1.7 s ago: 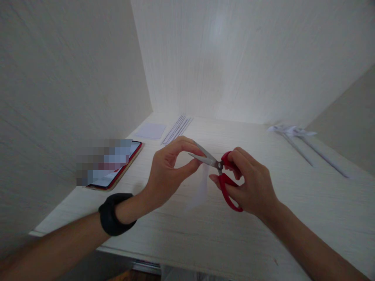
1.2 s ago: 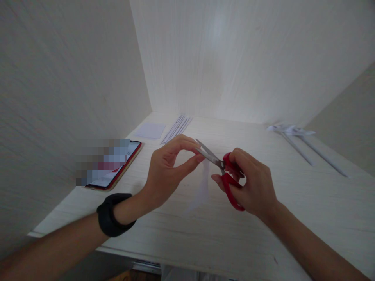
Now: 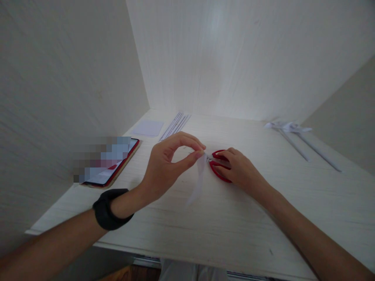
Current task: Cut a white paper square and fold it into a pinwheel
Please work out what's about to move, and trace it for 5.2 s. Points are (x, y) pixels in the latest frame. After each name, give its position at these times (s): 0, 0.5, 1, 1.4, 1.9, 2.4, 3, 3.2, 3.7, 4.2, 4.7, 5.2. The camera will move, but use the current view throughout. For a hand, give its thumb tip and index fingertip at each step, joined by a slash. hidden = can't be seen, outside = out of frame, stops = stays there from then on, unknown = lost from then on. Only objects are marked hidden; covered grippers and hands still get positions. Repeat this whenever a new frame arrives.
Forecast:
white paper square with slits: (199, 176) (204, 178) (202, 192) (210, 195) (212, 195) (211, 198) (211, 196) (211, 197) (206, 181) (207, 187) (204, 192) (204, 193)
left hand: (202, 152)/(203, 155) (200, 150)/(196, 152) (203, 161)/(198, 163) (210, 166)/(205, 167) (207, 170)/(208, 165) (207, 171)/(208, 167) (210, 167)/(208, 167) (209, 164)/(208, 169) (199, 155)/(198, 155) (211, 170)/(206, 169) (211, 172)/(208, 174) (211, 169)/(207, 173)
right hand: (216, 164)/(215, 158) (216, 155)/(209, 154) (201, 175)/(207, 164) (201, 174)/(206, 171) (204, 170)/(208, 169) (204, 174)/(207, 168) (203, 170)/(207, 169) (202, 172)/(207, 171) (210, 172)/(211, 172) (212, 168)/(213, 169) (209, 170)/(213, 171) (208, 167)/(212, 169)

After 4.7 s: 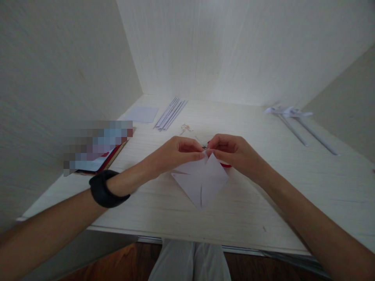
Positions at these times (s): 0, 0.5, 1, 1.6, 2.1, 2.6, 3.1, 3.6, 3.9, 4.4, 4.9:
white paper square with slits: (201, 176) (200, 177) (199, 176) (198, 170) (200, 179) (203, 187) (206, 196) (201, 198) (200, 196) (206, 196) (200, 200)
left hand: (208, 156)/(205, 158) (208, 152)/(204, 157) (207, 150)/(205, 154) (205, 146)/(201, 150) (210, 159)/(206, 161) (211, 163)/(213, 164) (211, 169)/(213, 170) (213, 170)/(212, 172) stops
right hand: (206, 153)/(210, 154) (205, 151)/(209, 152) (208, 148)/(206, 153) (214, 147)/(201, 148) (207, 153)/(210, 151) (209, 159)/(211, 159) (210, 165)/(210, 167) (212, 164)/(209, 167) (211, 163)/(208, 168) (211, 163)/(212, 167) (210, 163)/(207, 170)

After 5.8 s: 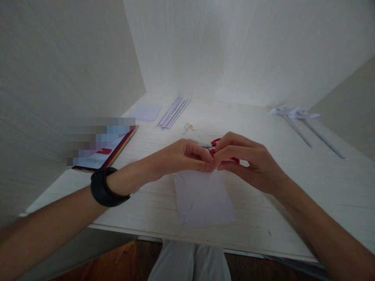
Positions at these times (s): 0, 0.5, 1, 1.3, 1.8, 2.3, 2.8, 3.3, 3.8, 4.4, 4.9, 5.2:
white paper square with slits: (203, 196) (202, 203) (203, 177) (202, 176) (199, 170) (202, 170) (206, 164) (210, 163) (215, 164) (217, 169) (219, 198) (218, 210)
left hand: (215, 170)/(215, 174) (212, 175)/(215, 179) (215, 157)/(215, 162) (214, 155)/(213, 160) (209, 150)/(209, 156) (208, 150)/(208, 154) (210, 148)/(213, 151) (214, 154)/(216, 151) (215, 157)/(214, 155) (216, 161)/(211, 161) (215, 170)/(211, 173) (213, 175)/(209, 179)
right hand: (214, 164)/(212, 170) (213, 169)/(214, 175) (216, 153)/(217, 157) (216, 151)/(216, 156) (213, 151)/(216, 152) (215, 151)/(216, 152) (218, 148)/(219, 151) (217, 151)/(216, 154) (216, 153)/(216, 156) (214, 158)/(217, 160) (211, 165)/(214, 167) (209, 169)/(214, 172)

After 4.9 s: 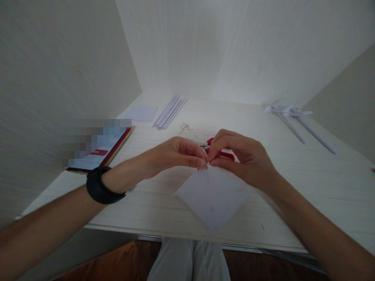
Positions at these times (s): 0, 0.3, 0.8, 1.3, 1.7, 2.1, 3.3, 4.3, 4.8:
white paper square with slits: (213, 194) (212, 205) (208, 198) (196, 184) (195, 186) (196, 190) (189, 170) (184, 163) (188, 155)
left hand: (209, 167)/(205, 170) (208, 172)/(203, 176) (208, 166)/(206, 171) (210, 159)/(208, 162) (211, 160)/(208, 161) (213, 161)/(209, 163) (208, 154)/(208, 156) (207, 146)/(207, 146) (205, 143)/(207, 145)
right hand: (205, 162)/(208, 164) (203, 166)/(208, 169) (207, 163)/(209, 167) (210, 156)/(213, 157) (210, 156)/(212, 158) (210, 160)/(212, 158) (208, 150)/(211, 152) (219, 154)/(207, 158) (218, 142)/(215, 143)

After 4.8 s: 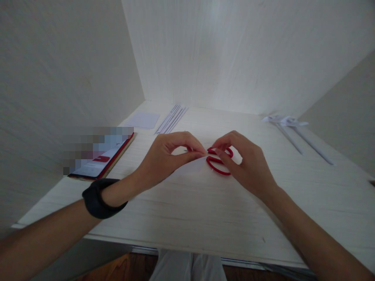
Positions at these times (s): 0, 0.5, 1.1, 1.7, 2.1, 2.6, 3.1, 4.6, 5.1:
red-handled scissors: (210, 155) (209, 155) (217, 135) (217, 142) (217, 148) (220, 147) stops
white paper square with slits: (189, 165) (186, 167) (188, 159) (187, 158) (192, 159) (193, 158) (189, 158) (194, 161) (192, 160)
left hand: (206, 154)/(207, 156) (203, 151)/(207, 154) (198, 143)/(200, 147) (197, 142)/(196, 148) (193, 142)/(198, 145) (194, 142)/(196, 145) (196, 142)/(196, 147) (190, 143)/(196, 142) (190, 143)/(195, 142)
right hand: (218, 152)/(215, 153) (222, 160)/(221, 155) (223, 152)/(223, 141) (212, 151)/(223, 146) (209, 153)/(222, 147) (210, 152)/(225, 146) (207, 152)/(223, 147) (218, 146)/(225, 146) (216, 147)/(224, 147)

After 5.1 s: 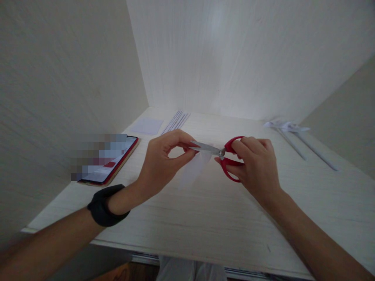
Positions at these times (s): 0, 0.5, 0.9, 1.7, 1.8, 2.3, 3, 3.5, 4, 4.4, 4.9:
red-handled scissors: (223, 154) (223, 154) (223, 155) (226, 144) (221, 151) (216, 162) (210, 166) (208, 165) (208, 165) hidden hidden
white paper square with slits: (195, 167) (196, 169) (194, 176) (195, 171) (195, 171) (197, 157) (193, 171) (190, 169) (194, 171) (197, 175) (198, 178)
left hand: (193, 150)/(198, 149) (195, 149)/(199, 149) (198, 150)/(199, 149) (200, 152)/(200, 156) (200, 153)/(202, 158) (196, 145)/(198, 143) (198, 152)/(197, 152) (192, 145)/(189, 146) (193, 149)/(192, 150) (198, 153)/(200, 146) (199, 153)/(201, 148)
right hand: (218, 154)/(226, 153) (218, 154)/(228, 156) (217, 155)/(227, 156) (221, 150)/(229, 152) (222, 154)/(228, 154) (220, 165)/(220, 159) (216, 169)/(214, 161) (185, 190)/(199, 150) (196, 170)/(198, 164) (203, 167)/(205, 168) (203, 168)/(205, 169)

